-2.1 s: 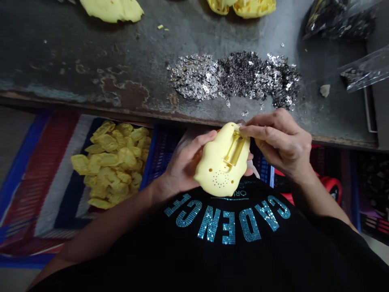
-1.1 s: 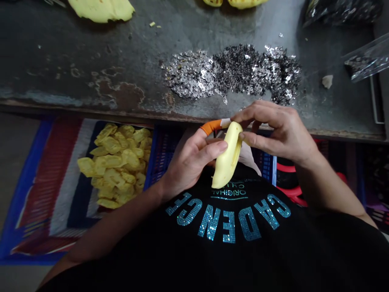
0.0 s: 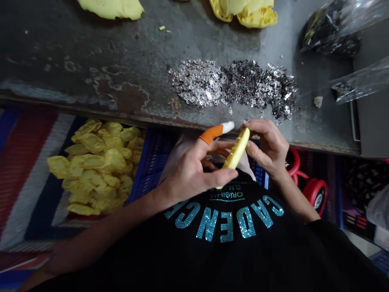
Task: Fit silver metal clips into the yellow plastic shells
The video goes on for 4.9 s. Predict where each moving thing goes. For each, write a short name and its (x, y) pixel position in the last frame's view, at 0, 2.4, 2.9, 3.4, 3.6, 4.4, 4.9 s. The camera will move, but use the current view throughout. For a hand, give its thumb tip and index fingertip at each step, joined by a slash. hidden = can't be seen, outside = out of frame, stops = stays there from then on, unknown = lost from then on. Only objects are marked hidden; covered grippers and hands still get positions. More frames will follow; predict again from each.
yellow plastic shell: (236, 154) hidden (178, 132) (196, 143) (207, 149) (220, 160) (222, 164)
silver metal clip: hidden hidden hidden hidden (231, 137) (225, 148) (223, 151)
right hand: (243, 145)/(241, 130) (234, 113)/(231, 116) (236, 127)/(236, 132) (238, 133)/(239, 137) (228, 138)/(234, 142) (230, 148)/(233, 153) (226, 149)/(229, 155)

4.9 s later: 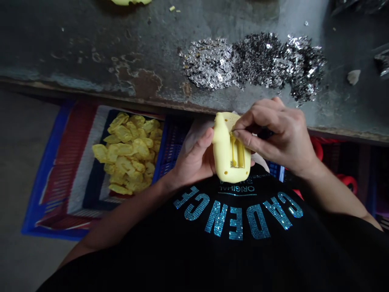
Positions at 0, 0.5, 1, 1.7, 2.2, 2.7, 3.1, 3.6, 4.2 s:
yellow plastic shell: (232, 147) (230, 146) (233, 148) (234, 149) (238, 146) (258, 145) (260, 141) (233, 142) (208, 113)
left hand: (216, 124)/(240, 126) (218, 125)/(244, 129) (219, 125)/(245, 129) (230, 134)/(240, 126) (234, 130)/(239, 122) (260, 176)/(255, 129) (259, 165)/(260, 139) (228, 137)/(234, 119) (184, 92)/(223, 112)
right hand: (236, 129)/(239, 137) (242, 136)/(238, 133) (247, 138)/(237, 132) (236, 148)/(232, 121) (242, 143)/(235, 114) unknown

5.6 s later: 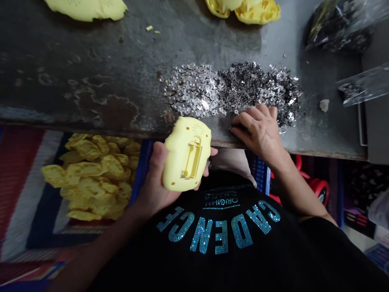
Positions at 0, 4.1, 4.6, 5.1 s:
yellow plastic shell: hidden (189, 215) (194, 166) (213, 181)
silver metal clip: hidden (242, 131) (248, 143) (234, 156)
left hand: (150, 137)/(207, 141) (197, 214)/(205, 199) (196, 149)/(212, 145) (212, 146)/(238, 158)
right hand: (232, 125)/(234, 126) (251, 132)/(245, 130) (248, 150)/(249, 149) (238, 163)/(236, 160)

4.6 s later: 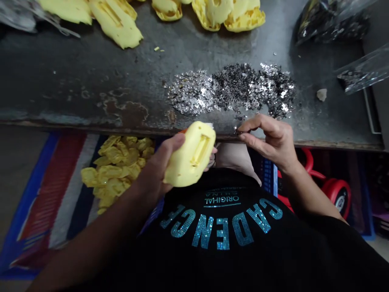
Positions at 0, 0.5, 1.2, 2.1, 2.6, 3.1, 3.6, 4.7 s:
yellow plastic shell: (190, 154) (206, 166) (212, 166) (216, 172) (219, 170) (219, 169) (226, 165) (197, 166)
silver metal clip: (237, 131) (221, 140) (227, 142) (233, 150) (236, 151) (233, 149) hidden hidden
left hand: (189, 135)/(208, 138) (203, 134)/(230, 147) (210, 135)/(232, 147) (218, 144)/(232, 150) (219, 144)/(233, 149) (217, 142)/(232, 147) (226, 163)/(228, 135) (197, 193)/(202, 128)
right hand: (237, 137)/(239, 136) (226, 148)/(223, 144) (238, 148)/(225, 143) (237, 151)/(241, 156) (237, 151)/(244, 156) (241, 149)/(241, 152) (237, 154)/(233, 142) (212, 170)/(212, 161)

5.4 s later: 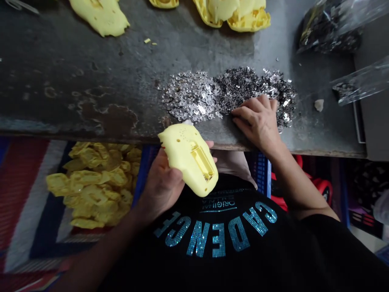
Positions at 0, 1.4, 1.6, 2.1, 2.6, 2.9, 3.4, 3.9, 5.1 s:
yellow plastic shell: (189, 158) (225, 181) (227, 181) (228, 184) (225, 180) (225, 178) (225, 167) (207, 165) (192, 157)
left hand: (177, 165)/(193, 137) (216, 172)/(233, 158) (218, 172)/(229, 160) (218, 170)/(229, 152) (214, 165)/(227, 155) (218, 174)/(228, 154) (219, 182)/(223, 162) (202, 163)/(211, 146) (174, 136)/(209, 140)
right hand: (236, 118)/(234, 116) (237, 172)/(241, 176) (237, 173)/(240, 174) (234, 174)/(236, 173) (240, 172)/(237, 171) (227, 177)/(224, 149) (231, 164)/(233, 142) (228, 139)/(225, 126) (233, 132)/(232, 133)

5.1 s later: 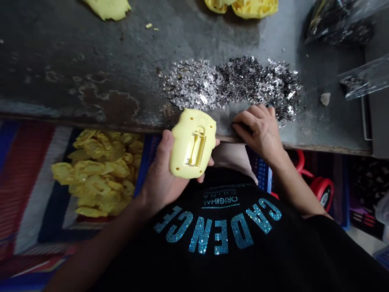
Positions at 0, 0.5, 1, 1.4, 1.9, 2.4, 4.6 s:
yellow plastic shell: (192, 144) (210, 158) (215, 170) (217, 168) (220, 172) (220, 175) (98, 150)
silver metal clip: hidden (224, 149) (222, 158) (229, 157) (231, 158) (230, 163) hidden
left hand: (174, 121)/(210, 129) (201, 143)/(224, 139) (201, 152)/(230, 147) (204, 151)/(234, 150) (215, 157)/(234, 152) (207, 156)/(235, 153) (97, 172)/(82, 160)
right hand: (234, 124)/(234, 125) (227, 154)/(224, 150) (229, 167)/(223, 162) (240, 161)/(232, 160) (242, 165)/(229, 159) (242, 175)/(227, 169) (108, 98)/(67, 50)

